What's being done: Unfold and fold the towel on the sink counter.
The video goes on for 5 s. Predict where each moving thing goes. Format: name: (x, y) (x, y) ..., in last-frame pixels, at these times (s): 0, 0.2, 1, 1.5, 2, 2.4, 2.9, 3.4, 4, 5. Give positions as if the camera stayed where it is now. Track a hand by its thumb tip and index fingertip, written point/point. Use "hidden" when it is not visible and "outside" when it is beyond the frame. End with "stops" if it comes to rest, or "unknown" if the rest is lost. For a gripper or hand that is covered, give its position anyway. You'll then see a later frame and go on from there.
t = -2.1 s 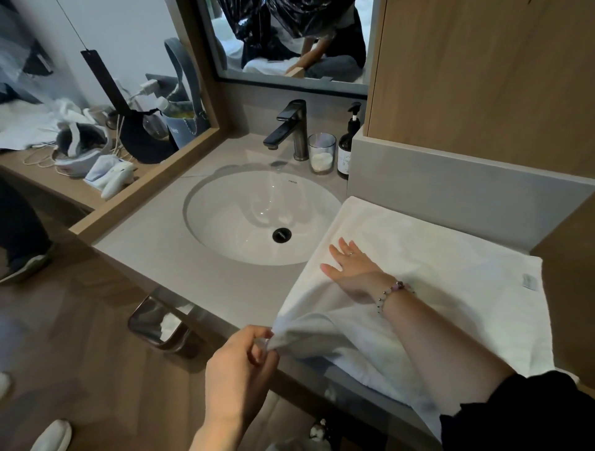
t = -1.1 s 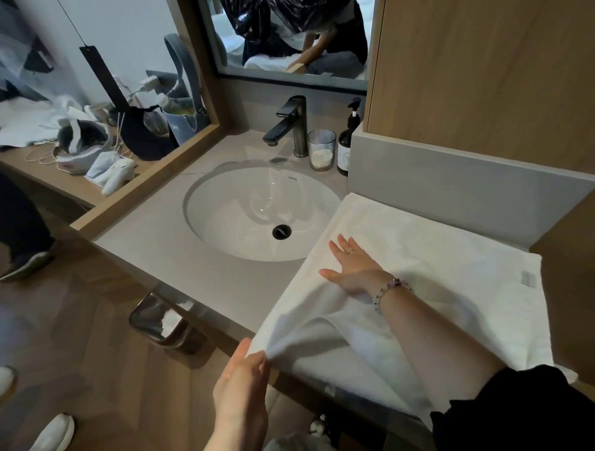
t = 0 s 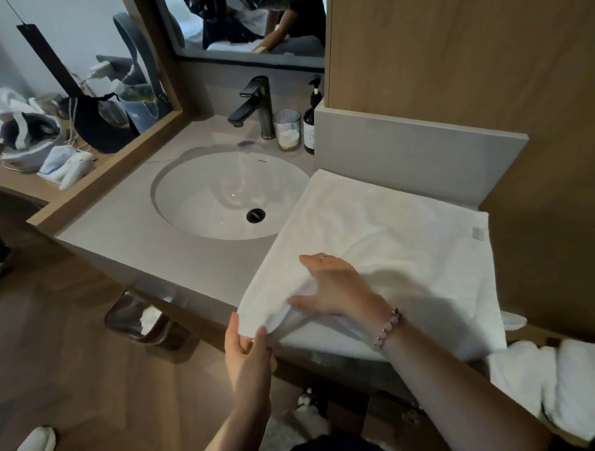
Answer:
white hand towel: (381, 260) (380, 259) (367, 264) (367, 266) (359, 267) (362, 267) (364, 269) (369, 269) (374, 271) (370, 278)
left hand: (262, 325)/(236, 310) (271, 322)/(244, 310) (285, 325)/(243, 300) (283, 330)/(246, 300) (284, 333)/(249, 301) (285, 334)/(249, 300) (286, 326)/(246, 302) (284, 334)/(247, 311) (263, 325)/(234, 302) (291, 310)/(281, 297)
right hand: (287, 294)/(300, 248) (326, 299)/(312, 280) (414, 351)/(437, 332) (424, 375)/(451, 343) (482, 338)/(506, 345) (482, 326)/(472, 336) (475, 393)/(471, 406) (488, 408)/(480, 410) (487, 416)/(487, 410) (486, 358)/(485, 362)

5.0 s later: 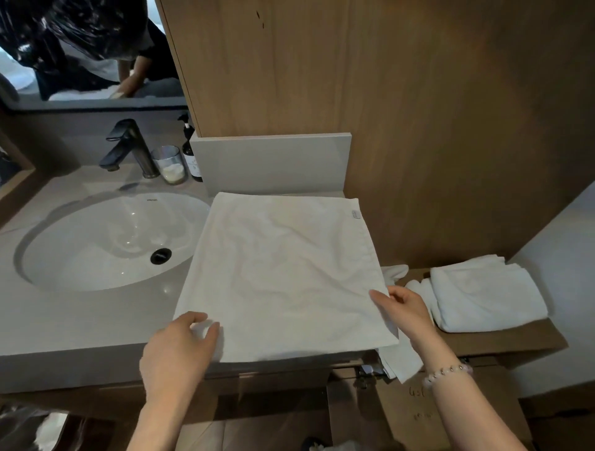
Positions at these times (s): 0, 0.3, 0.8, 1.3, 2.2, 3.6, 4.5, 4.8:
left hand: (216, 315)/(205, 309) (282, 288)/(260, 262) (284, 268)/(256, 251) (278, 256)/(248, 240) (236, 214)/(216, 202) (226, 304)/(209, 283) (216, 221)/(196, 212) (219, 212)/(220, 215)
right hand: (370, 289)/(372, 293) (356, 264)/(360, 268) (352, 235)/(361, 240) (350, 217)/(354, 225) (317, 201)/(325, 191) (322, 294)/(331, 270) (338, 215)/(347, 210) (333, 203)/(328, 205)

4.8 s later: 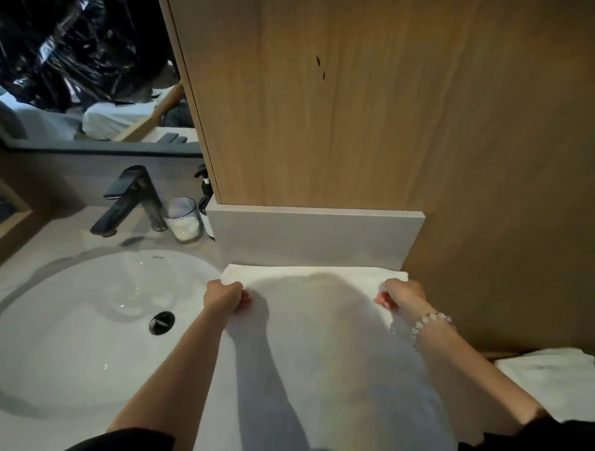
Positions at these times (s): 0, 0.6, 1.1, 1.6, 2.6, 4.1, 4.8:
white hand towel: (321, 363) (325, 359) (325, 385) (320, 413) (324, 445) (320, 373) (320, 373)
left hand: (236, 292)/(236, 292) (215, 268)/(228, 277) (215, 324)/(201, 338) (200, 374)/(193, 387) outside/(210, 397) (317, 355)/(298, 298) (258, 359)/(223, 324)
right hand: (386, 295)/(380, 298) (421, 262)/(399, 280) (419, 325)/(427, 329) (439, 396)/(432, 369) outside/(433, 395) (328, 341)/(344, 329) (369, 345)/(392, 302)

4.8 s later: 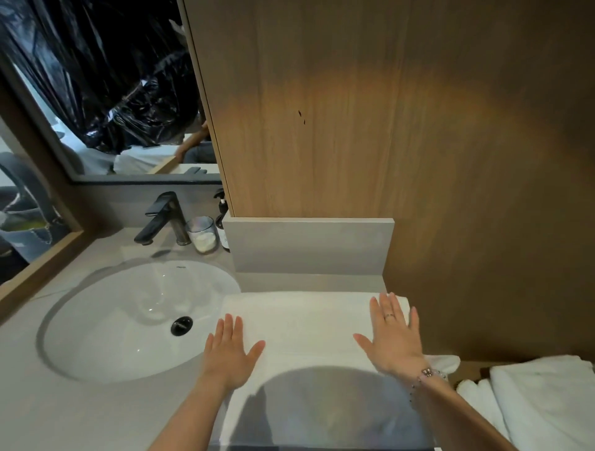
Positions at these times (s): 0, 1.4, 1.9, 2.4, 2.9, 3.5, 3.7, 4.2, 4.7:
white hand towel: (321, 364) (314, 331) (313, 331) (316, 325) stops
left hand: (262, 338)/(235, 312) (234, 356)/(243, 342) (235, 340)/(221, 352) (215, 313)/(218, 326) (219, 297)/(215, 306) (277, 311)/(269, 293) (321, 321)/(308, 303) (302, 324)/(278, 291) (248, 325)/(201, 304)
right hand: (352, 326)/(373, 292) (367, 353)/(363, 332) (406, 355)/(403, 353) (409, 310)/(408, 318) (400, 297)/(408, 308) (346, 302)/(355, 289) (312, 317)/(316, 318) (354, 314)/(369, 287) (351, 305)/(363, 282)

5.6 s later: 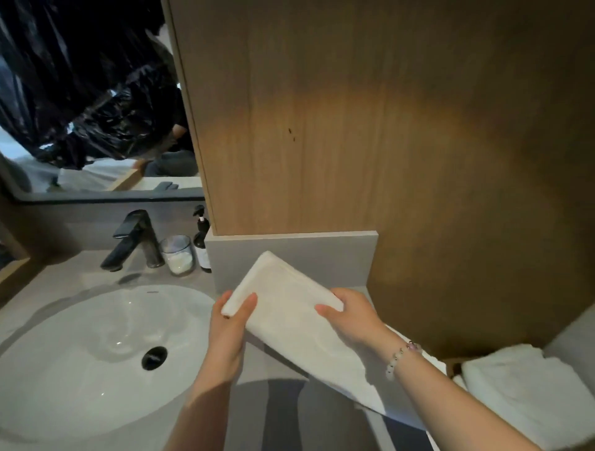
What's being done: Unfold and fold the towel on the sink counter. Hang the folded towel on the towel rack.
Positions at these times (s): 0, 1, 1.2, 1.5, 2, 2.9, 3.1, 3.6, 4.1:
white hand towel: (321, 335) outside outside hidden hidden hidden hidden hidden hidden
left hand: (261, 295)/(250, 288) outside outside unknown
right hand: (315, 304)/(319, 307) outside outside unknown

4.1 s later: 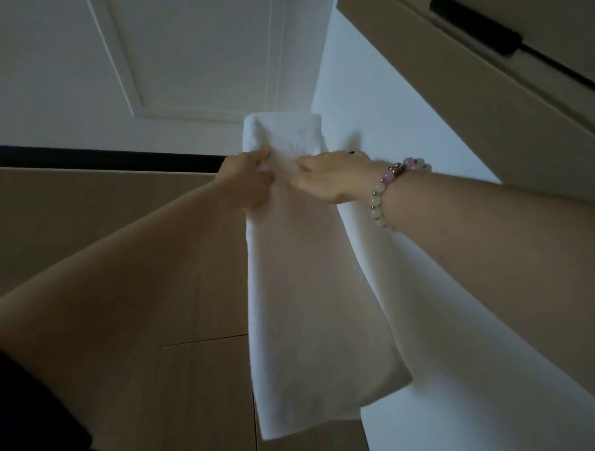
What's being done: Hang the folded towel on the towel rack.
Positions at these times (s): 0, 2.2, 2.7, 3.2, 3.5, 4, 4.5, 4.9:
white hand towel: (307, 270) (311, 205) (311, 201) (310, 203) (311, 207) (316, 210) (316, 208) (311, 205)
left hand: (272, 168)/(266, 144) (290, 161)/(260, 133) (293, 156)/(252, 126) (285, 170)/(255, 142) (290, 177)/(281, 184) (299, 175)/(306, 187) (309, 187)/(314, 186) (301, 199)/(299, 199)

